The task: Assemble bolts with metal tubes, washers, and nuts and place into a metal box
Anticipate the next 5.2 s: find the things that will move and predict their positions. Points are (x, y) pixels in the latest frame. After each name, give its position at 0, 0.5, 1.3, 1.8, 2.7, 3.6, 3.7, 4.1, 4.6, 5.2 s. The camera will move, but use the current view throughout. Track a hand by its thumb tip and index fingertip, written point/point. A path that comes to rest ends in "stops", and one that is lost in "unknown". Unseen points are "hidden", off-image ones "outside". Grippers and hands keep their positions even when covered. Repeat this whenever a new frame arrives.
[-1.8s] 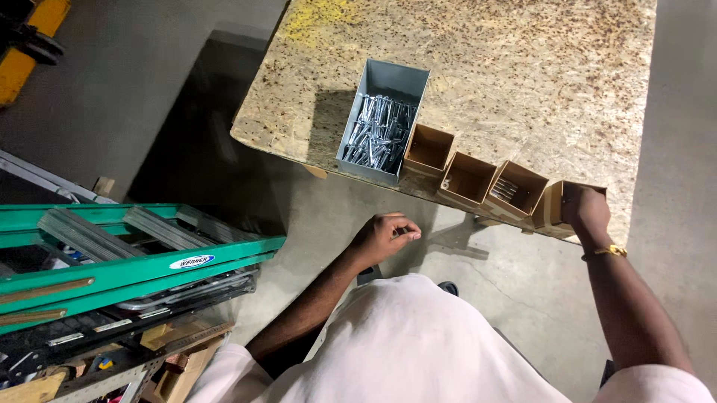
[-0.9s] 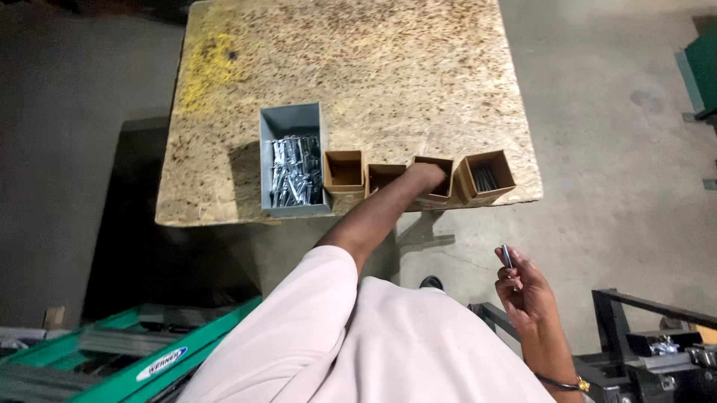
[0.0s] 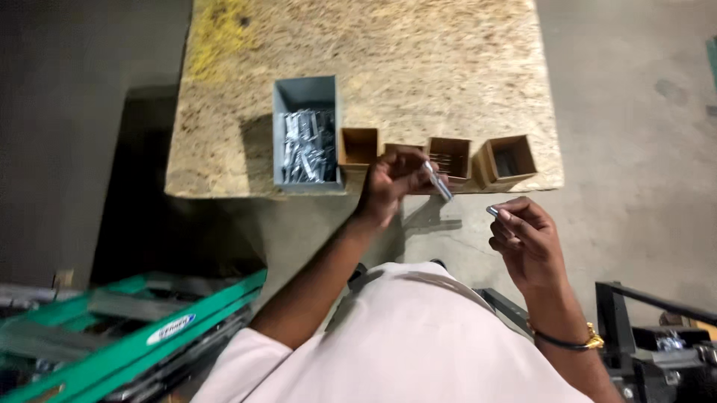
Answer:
silver bolt: (495, 212) (415, 217) (459, 227) (494, 241) (484, 209) (405, 211) (407, 215) (442, 225) (468, 226) (469, 223)
silver metal tube: (438, 181) (374, 222) (462, 230) (498, 244) (488, 213) hidden hidden hidden hidden hidden
small metal washer: hidden hidden hidden hidden (450, 168) (403, 209) (406, 214) (441, 224) (467, 225) (468, 222)
left hand: (432, 172)/(429, 156) (382, 228)/(380, 208) (410, 174)/(410, 165) (403, 167)/(403, 175) (450, 168)/(449, 164) (388, 226)/(386, 215) (376, 186)/(375, 191) (371, 150)/(373, 152) (365, 162)/(366, 156) (357, 160)/(363, 151)
right hand: (501, 216)/(496, 209) (420, 219)/(418, 213) (464, 221)/(462, 224) (499, 234)/(498, 240) (489, 200)/(484, 208) (409, 213)/(400, 208) (411, 216)/(403, 210) (444, 225)/(436, 217) (470, 226)/(462, 220) (470, 224)/(465, 219)

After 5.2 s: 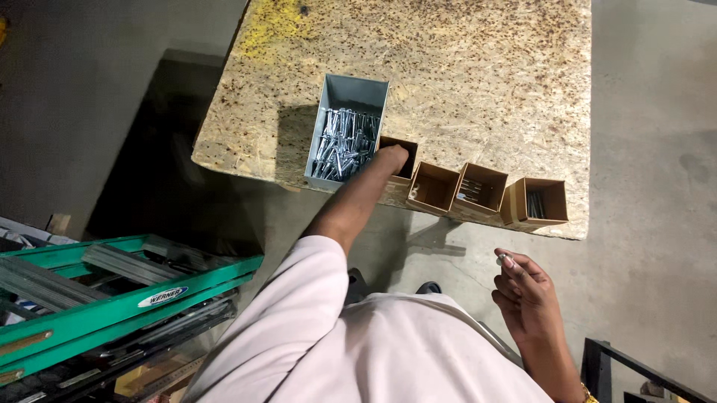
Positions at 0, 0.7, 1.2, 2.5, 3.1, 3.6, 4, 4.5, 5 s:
silver bolt: (504, 261) (453, 259) (453, 278) (455, 278) (452, 278) (450, 278) (452, 277) (451, 276) (432, 275)
small metal washer: (503, 260) (451, 258) (439, 276) hidden hidden (450, 278) (450, 277) (451, 277) (432, 276)
small metal nut: hidden (435, 251) (429, 280) hidden hidden (449, 277) (450, 278) (450, 275) (427, 278)
left hand: (388, 170)/(394, 163) (429, 254)/(430, 242) (423, 286)/(427, 290) (453, 291)/(450, 283) (446, 291)/(451, 283) (446, 316)/(436, 253) (452, 294)/(437, 262) (451, 302)/(441, 266) (423, 291)/(408, 265)
right hand: (505, 262)/(500, 255) (450, 263)/(444, 255) (439, 285)/(434, 276) (456, 284)/(459, 294) (455, 284)/(459, 285) (455, 282)/(456, 286) (456, 282)/(458, 289) (456, 280)/(455, 284) (435, 280)/(438, 286)

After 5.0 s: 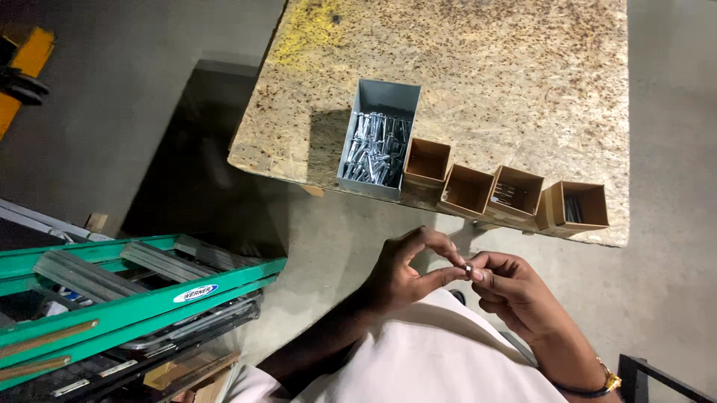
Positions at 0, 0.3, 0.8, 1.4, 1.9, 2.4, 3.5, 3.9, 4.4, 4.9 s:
silver bolt: (469, 269) (449, 269) (416, 257) (357, 152) hidden hidden hidden hidden hidden hidden
silver bolt: hidden hidden hidden hidden hidden hidden (598, 263) (527, 238) (439, 277) (458, 290)
silver metal tube: hidden hidden hidden hidden hidden hidden (518, 190) (487, 204) (416, 263) (459, 294)
left hand: (467, 278)/(453, 253) (438, 280)/(424, 261) (404, 273)/(391, 259) (363, 155)/(364, 145) (373, 167)/(369, 159) (460, 226)/(458, 220) (518, 191)/(527, 182) (497, 206)/(497, 194) (435, 279)/(437, 266) (456, 208)/(455, 210)
right hand: (472, 274)/(476, 280) (456, 270)/(453, 278) (424, 258)/(422, 270) (531, 231)/(535, 226) (567, 213)/(564, 210) (557, 210)/(557, 212) (604, 253)/(596, 248) (533, 230)/(532, 230) (449, 253)/(441, 249) (458, 287)/(459, 291)

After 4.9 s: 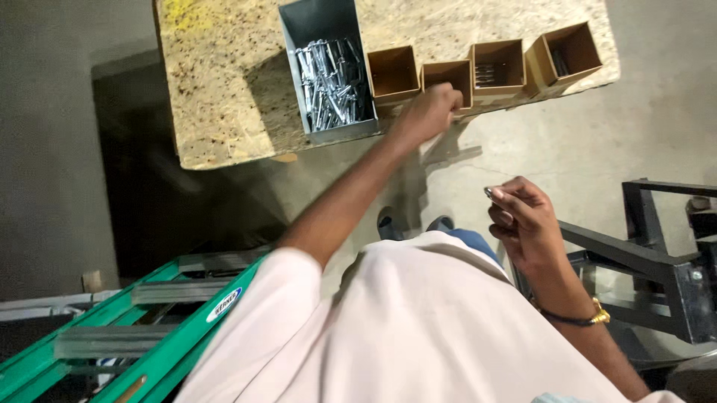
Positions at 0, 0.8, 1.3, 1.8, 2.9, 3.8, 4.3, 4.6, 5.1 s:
silver bolt: (492, 194) (563, 200) (585, 182) (561, 167) (541, 190) (530, 165) (525, 161) (516, 156) (522, 161)
silver metal tube: (495, 197) (566, 204) hidden hidden hidden (533, 172) (529, 167) (521, 162) (528, 167)
small metal washer: hidden hidden hidden (567, 163) (539, 190) (527, 163) (522, 158) (513, 154) (519, 159)
left hand: (450, 111)/(450, 113) (436, 88)/(435, 95) (448, 78)/(445, 85) (552, 176)/(567, 161) (389, 90)/(390, 91) (395, 102)/(394, 99) (386, 84)/(392, 86) (386, 90)/(385, 93) (385, 101)/(387, 96)
right hand: (491, 191)/(494, 194) (565, 203)/(568, 202) (589, 183)/(591, 184) (569, 164)/(561, 163) (546, 188)/(542, 189) (535, 161)/(525, 157) (528, 155)/(519, 154) (519, 150)/(510, 146) (526, 155)/(517, 152)

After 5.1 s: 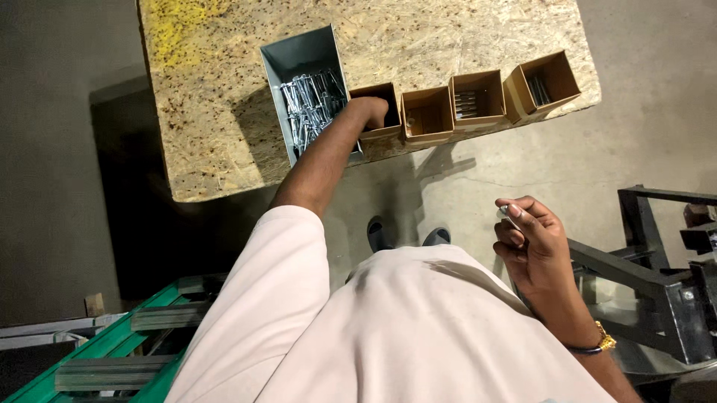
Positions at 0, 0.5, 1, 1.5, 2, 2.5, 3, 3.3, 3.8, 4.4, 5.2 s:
silver bolt: (506, 213) (509, 213) (483, 209) (453, 229) (452, 242) (456, 235) (446, 235) (419, 235) (386, 211) (310, 114) hidden
small metal washer: (503, 210) (505, 211) (482, 209) (453, 231) (452, 243) (455, 237) (447, 237) (419, 237) hidden hidden hidden
small metal nut: hidden hidden (425, 147) (443, 235) (447, 245) (451, 239) (439, 239) (410, 239) hidden hidden hidden
left hand: (377, 131)/(379, 125) (381, 127)/(380, 125) (429, 155)/(434, 148) (445, 240)/(444, 237) (449, 262)/(425, 229) (449, 258)/(418, 217) (434, 251)/(415, 234) (404, 250)/(381, 234) (384, 237)/(365, 202) (322, 111)/(320, 109) (390, 185)/(384, 176)
right hand: (510, 207)/(501, 203) (510, 209)/(503, 206) (486, 205)/(479, 201) (456, 231)/(455, 225) (457, 234)/(461, 240) (465, 234)/(465, 238) (452, 231)/(453, 236) (418, 224)/(422, 232) (390, 204)/(380, 208) (538, 144)/(534, 145) (524, 96)/(526, 99)

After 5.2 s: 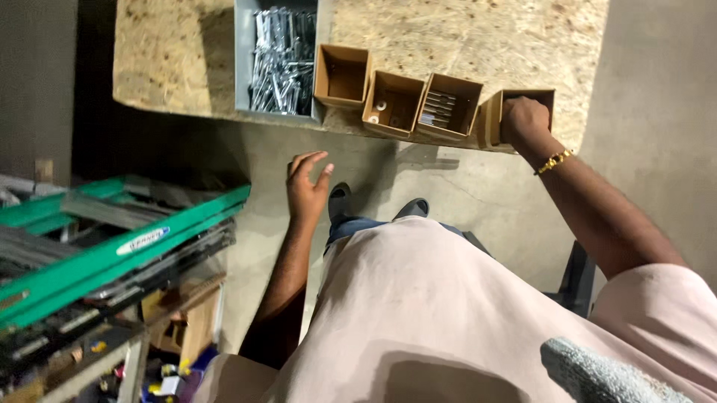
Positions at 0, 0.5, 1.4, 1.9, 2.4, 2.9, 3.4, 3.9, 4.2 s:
silver bolt: hidden hidden (510, 235) (428, 204) (382, 223) (406, 245) (431, 235) (454, 227) (441, 226)
silver metal tube: hidden hidden hidden (388, 179) (322, 218) (341, 224) (409, 231) (454, 235) hidden
left hand: (330, 164)/(326, 153) (398, 125)/(397, 112) (445, 109)/(452, 110) (381, 181)/(375, 158) (346, 233)/(343, 227) (362, 248)/(351, 236) (425, 251)/(437, 232) (397, 112)/(401, 111) (402, 101)/(400, 106)
right hand: (509, 120)/(510, 123) (522, 124)/(522, 109) (525, 207)/(510, 206) (437, 206)/(440, 202) (386, 224)/(393, 226) (407, 222)/(412, 229) (444, 211)/(433, 201) (467, 211)/(449, 192) (443, 226)/(441, 221)

